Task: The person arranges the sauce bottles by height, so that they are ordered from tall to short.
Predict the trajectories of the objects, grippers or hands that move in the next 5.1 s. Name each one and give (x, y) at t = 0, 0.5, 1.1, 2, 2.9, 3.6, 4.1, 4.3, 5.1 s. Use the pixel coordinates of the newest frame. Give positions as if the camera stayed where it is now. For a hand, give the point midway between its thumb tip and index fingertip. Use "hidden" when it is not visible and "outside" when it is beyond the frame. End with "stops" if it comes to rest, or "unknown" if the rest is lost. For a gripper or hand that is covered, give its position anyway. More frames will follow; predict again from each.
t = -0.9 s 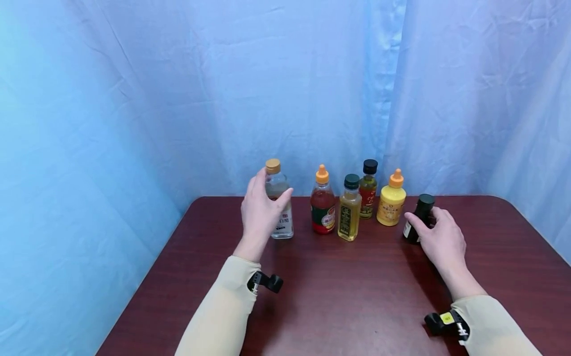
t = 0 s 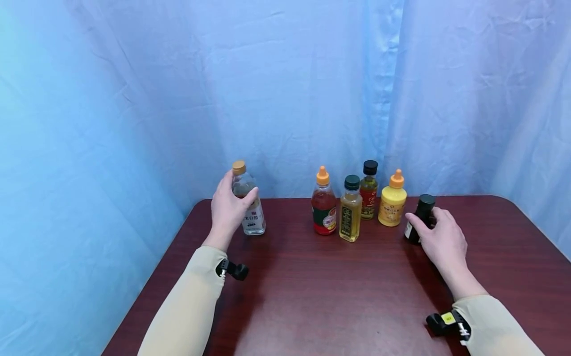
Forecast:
left hand: (252, 179) (247, 180) (246, 182) (250, 181) (313, 178) (327, 177) (326, 179) stops

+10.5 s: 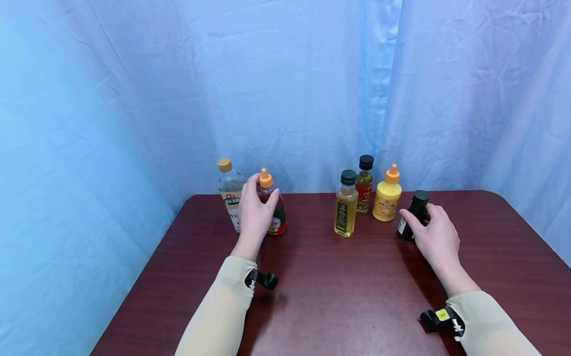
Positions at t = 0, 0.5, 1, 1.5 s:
left hand: (275, 181) (272, 171) (281, 166) (316, 165)

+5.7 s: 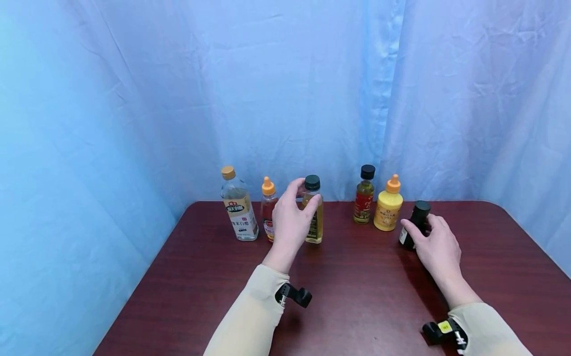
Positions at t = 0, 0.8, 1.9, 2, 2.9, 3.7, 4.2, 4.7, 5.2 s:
yellow oil bottle with green cap: (313, 211) (302, 212) stops
left hand: (318, 187) (305, 189) (305, 190) (305, 190) (305, 191) (305, 191) (306, 188) (307, 182) (328, 182)

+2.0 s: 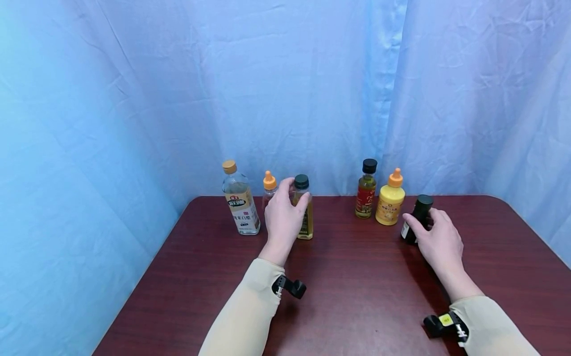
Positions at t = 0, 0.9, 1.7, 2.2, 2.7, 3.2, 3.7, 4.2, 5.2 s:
left hand: (307, 185) (307, 186) (307, 186) (307, 183) (308, 177) (329, 177) (359, 173) (367, 168) (373, 164)

